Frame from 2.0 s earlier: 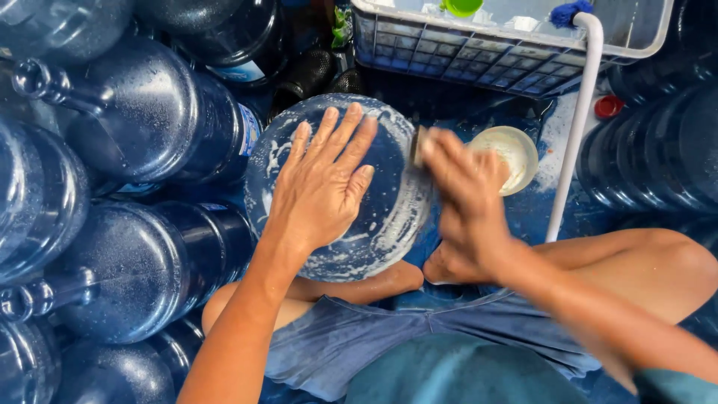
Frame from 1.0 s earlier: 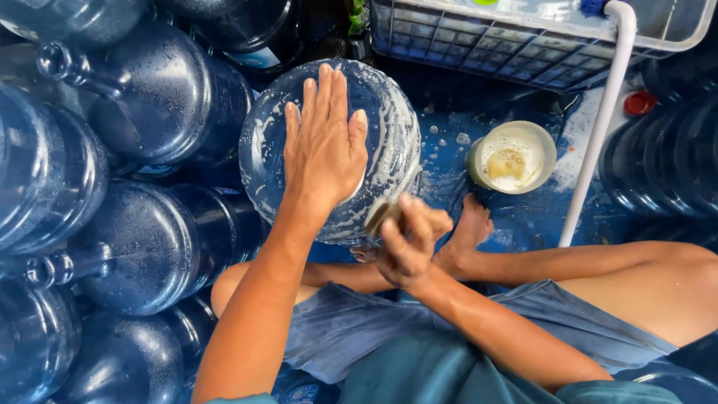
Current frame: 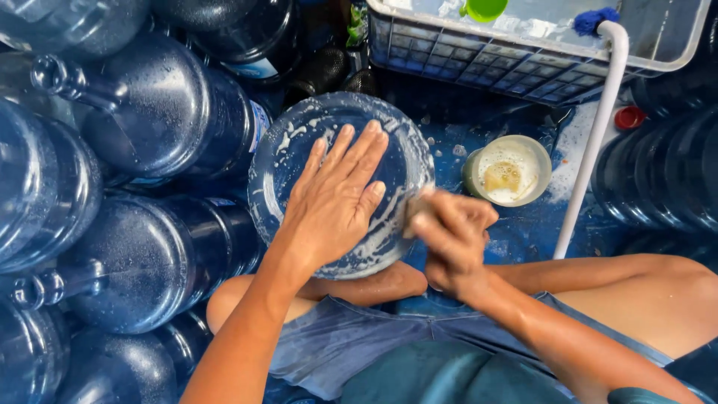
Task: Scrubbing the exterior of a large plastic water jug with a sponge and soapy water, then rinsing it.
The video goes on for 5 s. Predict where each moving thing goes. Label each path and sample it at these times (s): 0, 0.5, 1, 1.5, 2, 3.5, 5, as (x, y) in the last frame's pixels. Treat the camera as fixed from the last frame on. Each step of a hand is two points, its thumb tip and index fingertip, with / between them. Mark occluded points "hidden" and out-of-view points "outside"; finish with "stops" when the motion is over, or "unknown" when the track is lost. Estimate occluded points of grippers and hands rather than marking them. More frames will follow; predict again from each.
large blue plastic water jug: (341, 186) (346, 191) (348, 208) (344, 206) (341, 199) (357, 216) (373, 231)
small scrubbing sponge: (415, 211) (420, 196) (429, 158) (437, 243) (424, 212) (379, 122) (379, 126)
left hand: (380, 183)/(381, 131) (383, 200)/(397, 151) (376, 207)/(383, 154) (373, 203)/(386, 156) (376, 203)/(392, 160) (404, 228)/(416, 194) (413, 243)/(434, 217)
right hand: (416, 234)/(401, 215) (459, 201)/(438, 179) (449, 221)/(407, 197) (432, 251)/(430, 247) (439, 237)/(443, 201) (409, 155)/(369, 123) (400, 139)/(368, 126)

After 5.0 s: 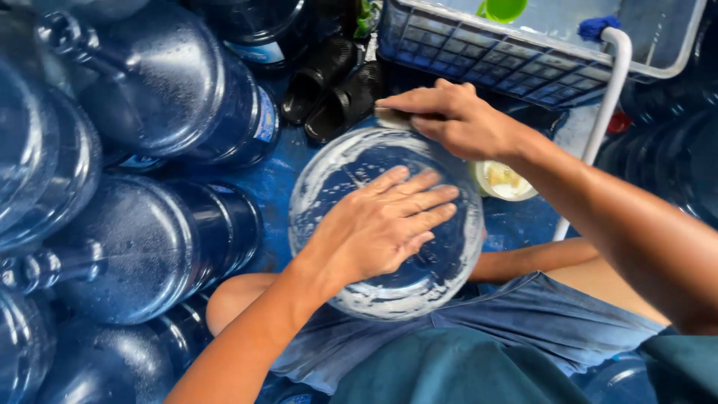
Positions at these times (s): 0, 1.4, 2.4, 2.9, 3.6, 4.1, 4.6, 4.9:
large blue plastic water jug: (387, 223) (385, 220) (370, 209) (332, 174) (316, 176) (324, 168) (381, 169) (416, 197)
small scrubbing sponge: (393, 117) (300, 163) (479, 208) (426, 147) (407, 154) (344, 247) (543, 151) (532, 165)
left hand: (429, 235)/(450, 209) (428, 209)/(427, 202) (410, 195)/(431, 165) (358, 124)/(335, 88) (326, 115)/(292, 94) (322, 112)/(287, 90) (423, 159)/(388, 89) (449, 238)/(420, 161)
right hand: (414, 131)/(382, 116) (337, 156)/(296, 176) (498, 243)/(474, 194) (429, 188)/(420, 152) (396, 183)/(409, 159) (354, 237)/(357, 243) (539, 172)/(545, 135) (555, 72)/(561, 47)

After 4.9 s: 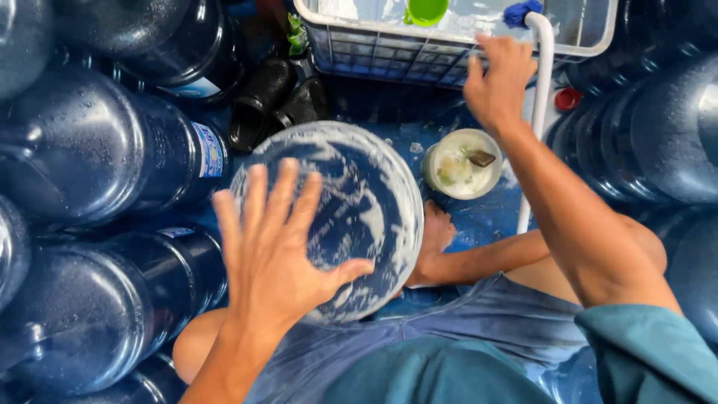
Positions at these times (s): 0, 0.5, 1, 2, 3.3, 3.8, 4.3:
large blue plastic water jug: (329, 222) (314, 203) (316, 196) (327, 216) (314, 189) (299, 211) (335, 212)
green plastic mug: (426, 9) (430, 3) (441, 4) hidden (377, 103) outside (451, 6)
left hand: (368, 258)/(328, 186) (316, 220)/(252, 158) (286, 195)/(241, 146) (264, 234)/(233, 159) (256, 209)/(241, 168) (261, 249)/(212, 188) (282, 232)/(260, 191)
right hand: (473, 67)/(472, 42) outside (467, 12)/(457, 1) unknown

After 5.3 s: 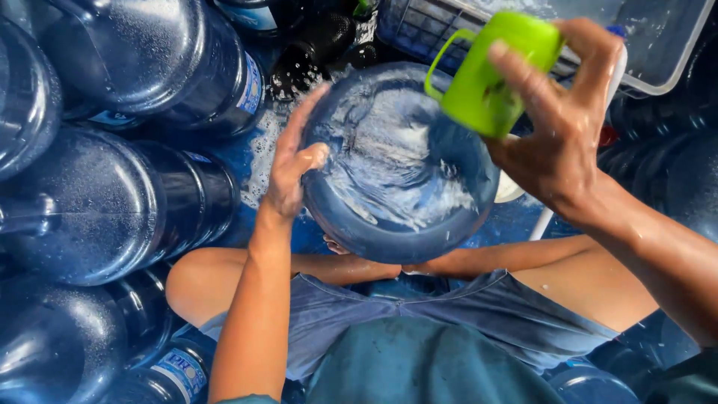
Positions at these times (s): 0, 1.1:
large blue plastic water jug: (398, 164) (428, 183)
green plastic mug: (501, 74) (578, 17)
left hand: (328, 168)/(333, 97) (253, 154)/(282, 150)
right hand: (474, 104)/(478, 66) (541, 63)/outside

